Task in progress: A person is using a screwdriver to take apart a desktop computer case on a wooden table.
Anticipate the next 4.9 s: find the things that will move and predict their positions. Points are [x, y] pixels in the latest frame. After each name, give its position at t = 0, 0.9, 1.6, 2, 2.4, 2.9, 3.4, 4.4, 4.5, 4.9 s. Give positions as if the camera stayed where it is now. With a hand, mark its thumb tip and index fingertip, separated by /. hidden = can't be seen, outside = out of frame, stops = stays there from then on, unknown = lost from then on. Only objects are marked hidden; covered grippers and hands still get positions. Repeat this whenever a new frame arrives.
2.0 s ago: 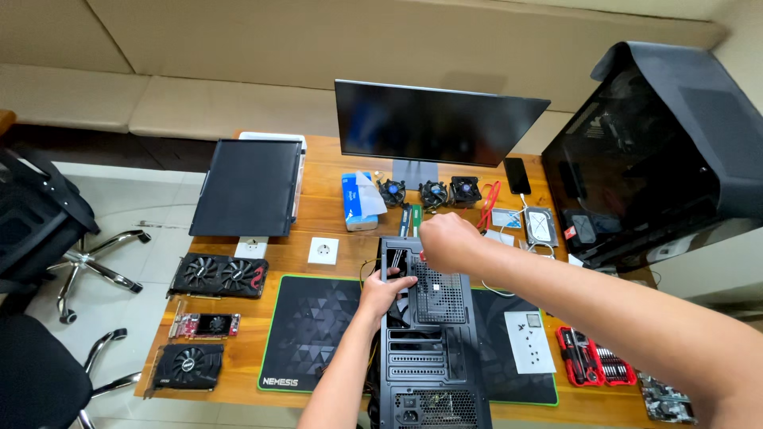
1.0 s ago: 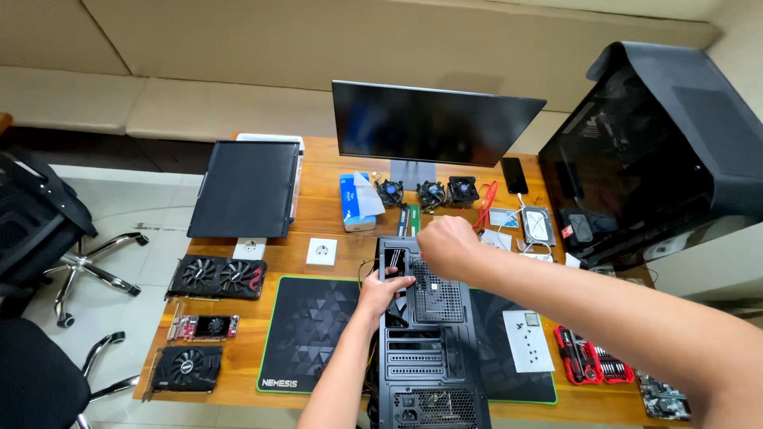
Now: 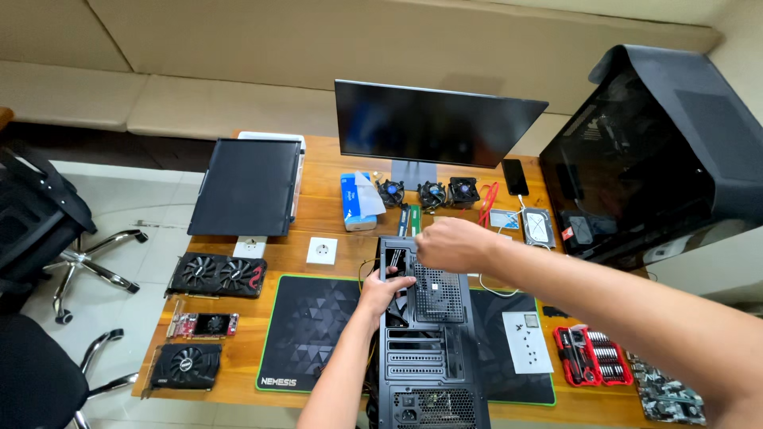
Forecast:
right hand: [431, 247]/[436, 254] [437, 257]/[429, 261] [430, 259]/[423, 255] [419, 251]/[437, 244] [420, 257]/[425, 257] [420, 246]/[440, 244] [428, 253]/[423, 260] [430, 258]/[420, 260] [416, 261]/[425, 251] [432, 255]/[427, 255]

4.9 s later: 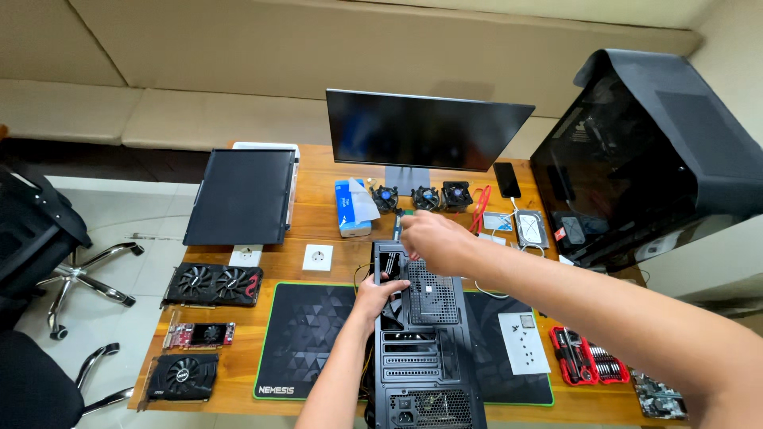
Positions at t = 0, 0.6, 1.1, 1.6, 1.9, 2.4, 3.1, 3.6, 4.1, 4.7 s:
red-handled screwdriver: [414, 254] [413, 253] [412, 256] [414, 256] [412, 253] [413, 254] [422, 250] [421, 251] [415, 253] [458, 238]
right hand: [424, 257]/[419, 257] [413, 250]/[412, 238] [406, 244]/[416, 241] [402, 246]/[421, 238] [417, 257]/[406, 239] [422, 258]/[410, 244] [435, 256]/[425, 245] [433, 257]/[424, 245] [415, 254]/[416, 245] [463, 237]/[462, 229]

